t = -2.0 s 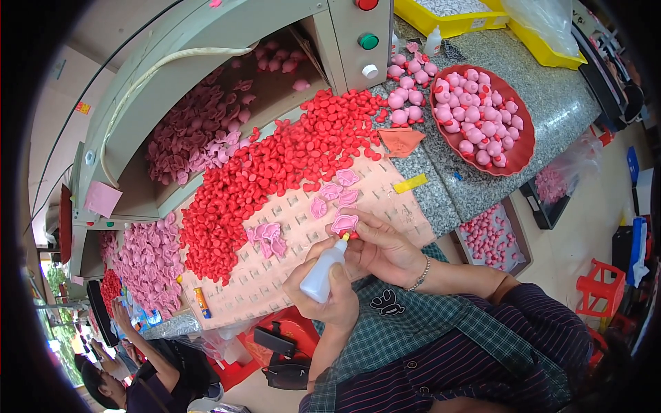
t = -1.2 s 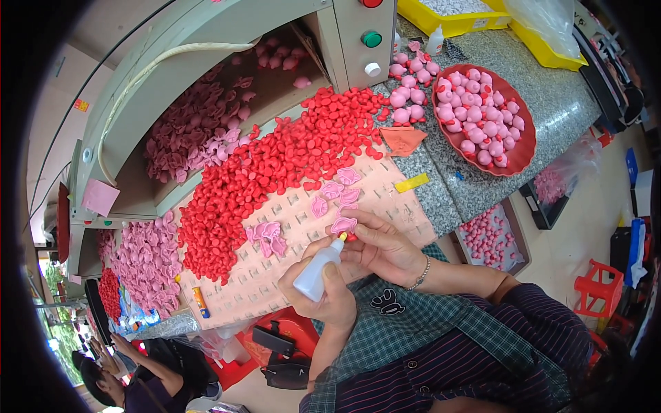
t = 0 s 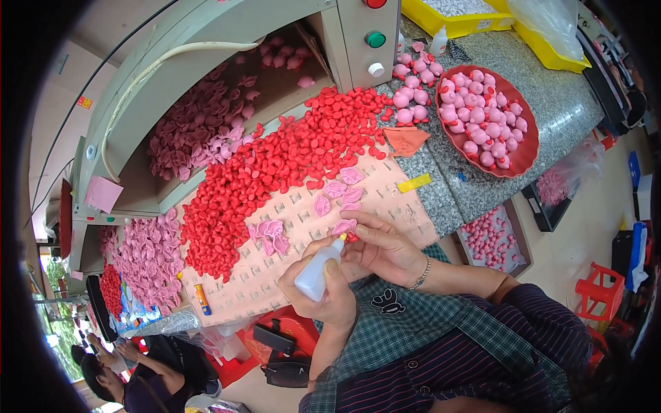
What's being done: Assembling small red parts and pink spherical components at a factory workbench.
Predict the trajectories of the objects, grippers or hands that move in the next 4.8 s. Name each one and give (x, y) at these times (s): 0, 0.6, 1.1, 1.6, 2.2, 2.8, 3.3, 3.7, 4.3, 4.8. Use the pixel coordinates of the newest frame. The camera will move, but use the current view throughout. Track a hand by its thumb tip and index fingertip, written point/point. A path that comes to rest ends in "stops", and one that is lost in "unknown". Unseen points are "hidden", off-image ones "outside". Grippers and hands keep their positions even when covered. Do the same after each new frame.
white glue bottle with yellow nozzle: (318, 272) (314, 270) (309, 271) (295, 267) (295, 273) (304, 280) (307, 278) stops
left hand: (329, 257)/(307, 259) (323, 257)/(304, 258) (318, 256)/(299, 256) (302, 253)/(286, 254) (303, 257)/(286, 260) (309, 267)/(291, 268) (314, 264)/(293, 267) (317, 261)/(296, 264) stops

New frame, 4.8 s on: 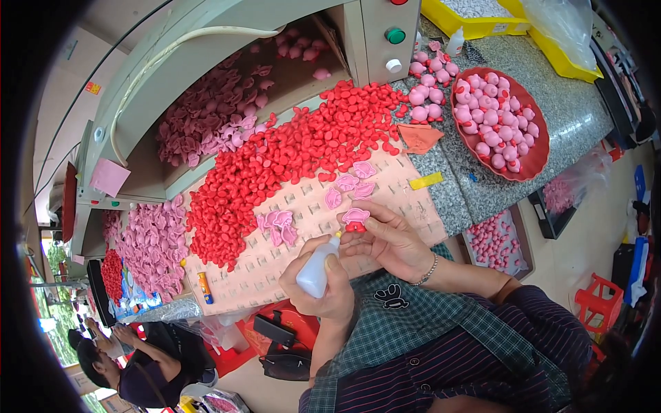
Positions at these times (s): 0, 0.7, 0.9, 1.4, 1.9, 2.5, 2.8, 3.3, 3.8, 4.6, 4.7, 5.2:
white glue bottle with yellow nozzle: (318, 268) (317, 269) (316, 270) (329, 274) (330, 274) (329, 274) (301, 272) (291, 229) (302, 193) stops
pink rounded shell half: (276, 236) (276, 236) (276, 236) (276, 236) (276, 236) (276, 236) (276, 236) (276, 236) (276, 236) (290, 250) (287, 249) (292, 251)
left hand: (330, 252)/(306, 256) (328, 253)/(304, 256) (326, 254)/(303, 259) (344, 265)/(319, 264) (345, 265)/(318, 263) (345, 264)/(317, 263) (298, 272)/(287, 264) (300, 229)/(284, 217) (312, 196)/(290, 187) (289, 257)/(280, 244) (290, 259)/(278, 246) (288, 262)/(274, 249)
right hand: (372, 219)/(353, 201) (371, 218)/(352, 200) (372, 218)/(354, 199) (374, 213)/(357, 194) (373, 213)/(357, 194) (374, 214)/(358, 194) (374, 213)/(356, 194) (371, 227)/(356, 197) (379, 227)/(362, 199) (379, 232)/(361, 204) (378, 234)/(359, 205) (375, 239)/(355, 212)

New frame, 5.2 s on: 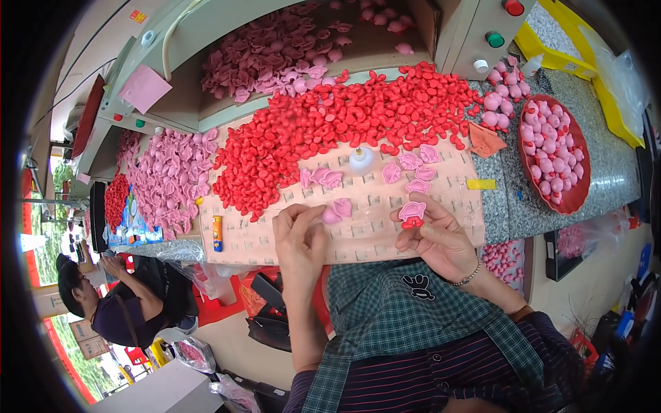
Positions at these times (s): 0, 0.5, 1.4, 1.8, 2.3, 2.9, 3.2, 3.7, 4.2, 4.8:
pink shell half with red feet: (412, 213) (407, 215) (397, 220) (389, 229) (382, 252) (387, 260) (388, 257) (392, 240) (392, 245) (396, 237)
pink rounded shell half: (330, 216) (338, 226) (339, 235) (345, 239) (375, 255) (376, 257) (377, 253) (382, 236) (382, 241) (386, 235)
left hand: (321, 226)/(310, 209) (343, 224)/(327, 232) (337, 242)/(336, 219) (354, 252)/(341, 227) (375, 271)/(380, 237) (379, 274)/(391, 245) (380, 271)/(390, 240) (385, 257)/(389, 224) (385, 261)/(383, 226) (393, 252)/(389, 221)
right hand: (426, 226)/(410, 193) (421, 227)/(405, 196) (414, 230)/(394, 203) (407, 239)/(385, 212) (393, 254)/(368, 238) (391, 258)/(365, 248) (390, 258)/(366, 245) (402, 240)/(375, 228) (403, 241)/(375, 233) (403, 230)/(375, 225)

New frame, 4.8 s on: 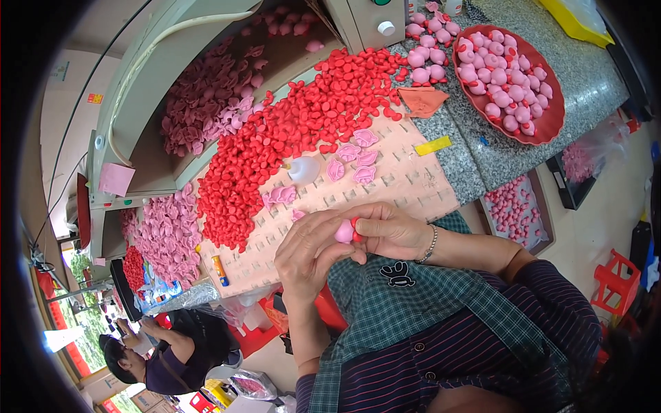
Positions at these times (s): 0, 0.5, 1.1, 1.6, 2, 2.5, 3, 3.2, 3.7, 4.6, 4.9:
left hand: (354, 246)/(337, 219) (350, 242)/(334, 218) (351, 243)/(337, 219) (343, 235)/(339, 213) (341, 234)/(341, 214) (346, 233)/(341, 210) (353, 230)/(341, 211) (356, 228)/(343, 218) (354, 230)/(348, 214) (343, 246)/(337, 238) (342, 243)/(336, 233)
right hand: (359, 222)/(334, 225) (358, 224)/(333, 225) (358, 233)/(333, 224) (362, 231)/(340, 222) (361, 228)/(340, 218) (364, 227)/(342, 220) (360, 229)/(339, 214) (362, 230)/(342, 215) (360, 220)/(343, 218) (366, 240)/(346, 224) (366, 231)/(349, 218)

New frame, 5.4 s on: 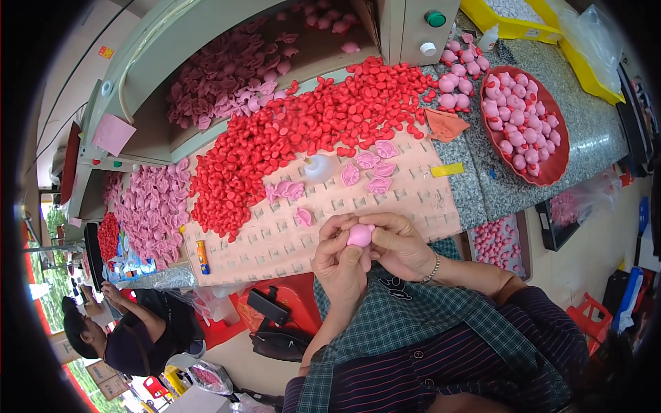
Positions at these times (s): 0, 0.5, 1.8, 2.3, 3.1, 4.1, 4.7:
pink shell half with red feet: (360, 237) (359, 239) (353, 250) (354, 245) (350, 243) (359, 236) (374, 221)
pink rounded shell half: (359, 235) (357, 237) (352, 248) (353, 243) (351, 232) (364, 230) (368, 221)
left hand: (354, 246)/(348, 232) (349, 252)/(342, 241) (339, 255)/(337, 245) (343, 253)/(336, 241) (334, 233)/(341, 236) (358, 246)/(344, 226) (371, 235)/(362, 232)
right hand: (376, 234)/(362, 221) (376, 236)/(366, 226) (365, 247)/(347, 241) (368, 242)/(351, 233) (362, 247)/(343, 234) (369, 240)/(362, 221) (386, 220)/(366, 210)

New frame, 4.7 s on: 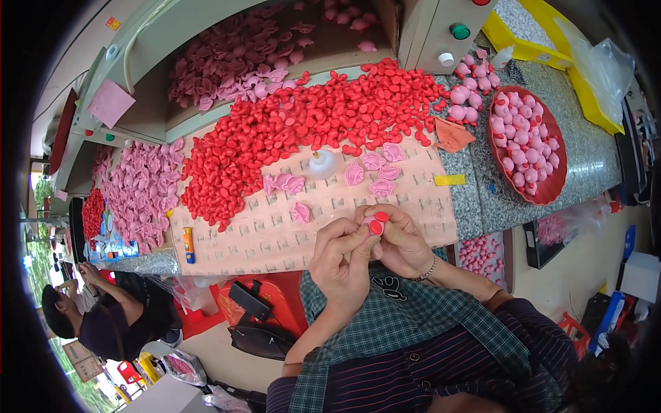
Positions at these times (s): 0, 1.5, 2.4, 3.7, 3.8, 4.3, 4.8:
pink shell half with red feet: (376, 223) (346, 230) (341, 232) (342, 219) (346, 212) (357, 212) (359, 213)
pink rounded shell half: (370, 223) (349, 226) (344, 229) (345, 222) (350, 215) (359, 218) (361, 218)
left hand: (371, 238)/(364, 233) (335, 236)/(331, 227) (333, 236)/(327, 227) (330, 226)/(330, 221) (338, 225)/(335, 217) (359, 227)/(350, 223) (363, 227)/(353, 220)
right hand: (388, 224)/(370, 211) (361, 233)/(351, 224) (355, 237)/(349, 228) (353, 227)/(354, 213) (361, 222)/(358, 207) (373, 218)/(361, 202) (372, 217)/(360, 200)

